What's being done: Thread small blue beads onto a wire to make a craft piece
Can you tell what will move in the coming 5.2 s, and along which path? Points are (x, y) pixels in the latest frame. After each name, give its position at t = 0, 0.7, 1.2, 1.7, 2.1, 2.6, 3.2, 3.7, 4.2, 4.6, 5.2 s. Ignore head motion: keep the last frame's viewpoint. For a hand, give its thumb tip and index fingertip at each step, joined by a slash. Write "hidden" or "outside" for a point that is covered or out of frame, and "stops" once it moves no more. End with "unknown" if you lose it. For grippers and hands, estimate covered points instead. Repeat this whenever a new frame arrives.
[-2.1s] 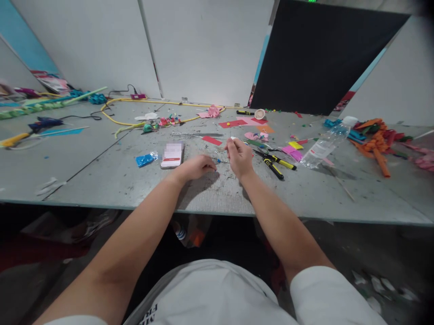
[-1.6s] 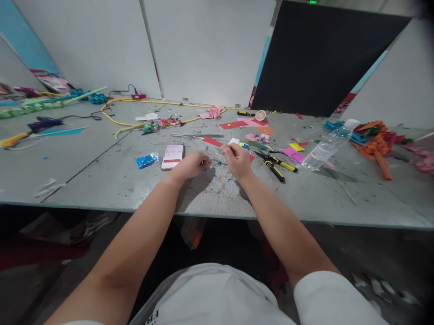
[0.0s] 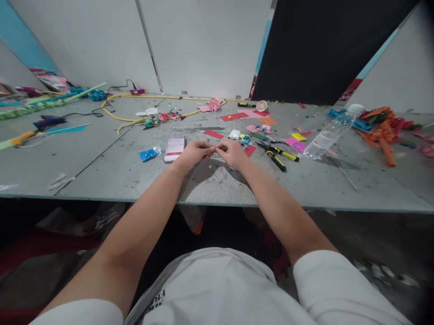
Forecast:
thin metal wire piece: (215, 148) (223, 141) (215, 150) (215, 149) (214, 149) (222, 143) (215, 152) (215, 153) (215, 151) stops
left hand: (216, 150)/(215, 152) (212, 158)/(212, 157) (214, 153)/(213, 155) (217, 150)/(213, 148) (215, 151)/(213, 148) (213, 151)/(213, 151) (210, 157)/(212, 158) (214, 157)/(212, 158) (214, 157)/(209, 159) (216, 155)/(211, 155) (216, 151)/(215, 150)
right hand: (216, 150)/(216, 153) (225, 138)/(230, 146) (216, 151)/(216, 153) (214, 150)/(212, 153) (215, 150)/(213, 152) (221, 141)/(224, 146) (216, 151)/(219, 152) (216, 152)/(218, 155) (215, 151)/(220, 156) (215, 152)/(214, 152) (216, 149)/(217, 150)

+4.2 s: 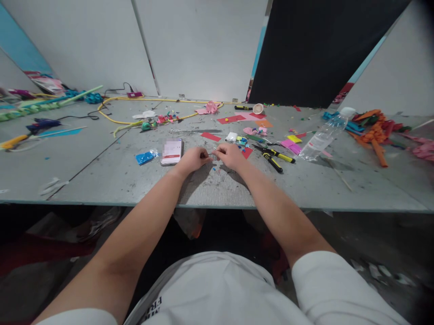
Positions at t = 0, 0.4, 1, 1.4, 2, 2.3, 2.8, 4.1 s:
left hand: (212, 159)/(207, 161) (213, 158)/(209, 158) (214, 153)/(212, 153) stops
right hand: (212, 153)/(217, 158) (213, 154)/(212, 154) (213, 151)/(214, 152) (212, 151)/(214, 152) (213, 151)/(214, 154) (216, 147)/(218, 148) (213, 149)/(217, 149) (210, 150)/(210, 151)

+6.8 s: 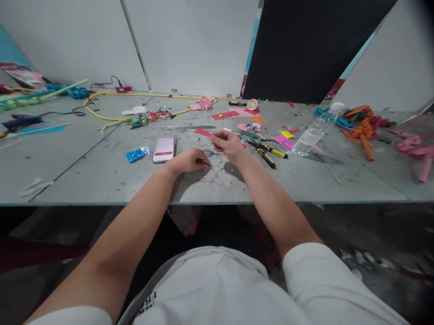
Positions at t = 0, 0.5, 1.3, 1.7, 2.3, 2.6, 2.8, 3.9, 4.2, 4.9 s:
thin metal wire piece: (211, 136) (212, 137) (202, 143) (203, 143) (202, 144) (202, 143) (202, 144) (202, 145) (201, 145) (216, 142)
left hand: (206, 167)/(211, 167) (205, 144)/(206, 140) (202, 145)/(204, 142) (203, 146)/(204, 142) (204, 146)/(204, 143) (203, 146)/(205, 142) (202, 145)/(203, 142) (202, 146)/(205, 144) (202, 146)/(206, 145) (209, 166)/(211, 167)
right hand: (210, 136)/(211, 137) (213, 131)/(214, 144) (203, 144)/(208, 157) (202, 144)/(208, 157) (202, 143)/(208, 157) (202, 143)/(208, 156) (202, 142)/(208, 156) (201, 146)/(204, 157) (202, 146)/(204, 158) (221, 124)/(217, 144)

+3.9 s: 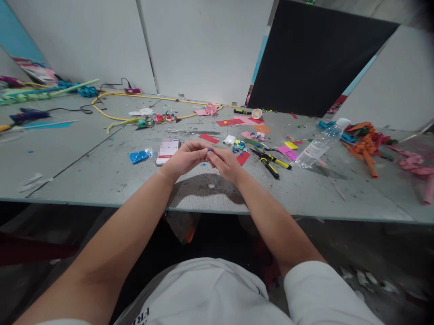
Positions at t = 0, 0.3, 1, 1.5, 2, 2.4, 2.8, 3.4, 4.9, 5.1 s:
thin metal wire piece: (208, 151) (207, 151) (222, 149) (220, 148) (212, 153) (212, 152) (218, 151) (216, 149) (209, 150) (209, 149)
left hand: (209, 152)/(211, 150) (209, 152)/(212, 151) (212, 173)/(214, 173) (200, 166)/(205, 166) (210, 154)/(209, 155) (211, 155)/(213, 154) (212, 153)/(211, 155) (209, 164)/(210, 164) (210, 154)/(203, 157) (211, 153)/(203, 157)
right hand: (208, 152)/(209, 163) (208, 152)/(209, 164) (228, 131)/(223, 150) (219, 137)/(221, 152) (211, 152)/(214, 159) (211, 152)/(214, 159) (220, 146)/(224, 152) (216, 151)/(218, 153) (208, 150)/(205, 151) (210, 150)/(205, 151)

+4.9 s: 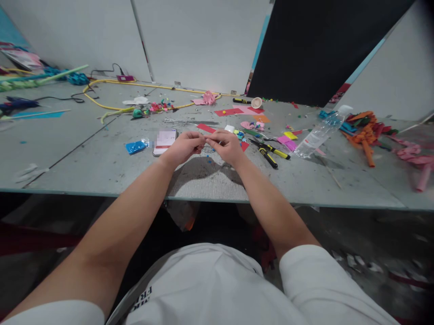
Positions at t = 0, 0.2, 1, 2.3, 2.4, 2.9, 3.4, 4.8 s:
left hand: (208, 144)/(200, 147) (208, 143)/(200, 146) (208, 143)/(204, 147) (212, 159)/(212, 158) (212, 150)/(211, 150) (204, 133)/(204, 133) stops
right hand: (205, 140)/(202, 140) (207, 139)/(202, 141) (203, 142)/(208, 142) (209, 133)/(211, 136) (212, 133)/(213, 135) (206, 137)/(208, 139) (210, 139)/(204, 136) (205, 142)/(201, 136)

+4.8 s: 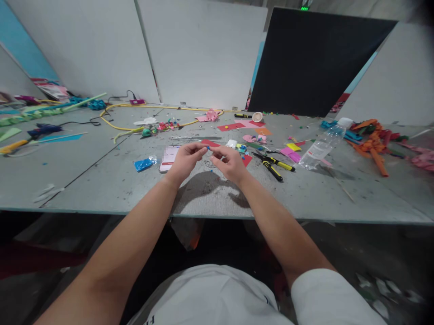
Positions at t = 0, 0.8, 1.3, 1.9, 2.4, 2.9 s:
thin metal wire piece: (210, 149) (210, 151) (211, 151) (210, 152) (216, 164) hidden
small blue bead: (210, 148) hidden hidden (210, 151) (217, 163) hidden
left hand: (210, 149)/(209, 149) (212, 151)/(208, 151) (213, 151)/(210, 151) (212, 151)/(210, 153) (213, 171)/(212, 173) (194, 151)/(183, 148)
right hand: (210, 159)/(206, 152) (209, 159)/(205, 151) (209, 159)/(205, 150) (207, 159)/(206, 153) (279, 128)/(274, 124) unknown

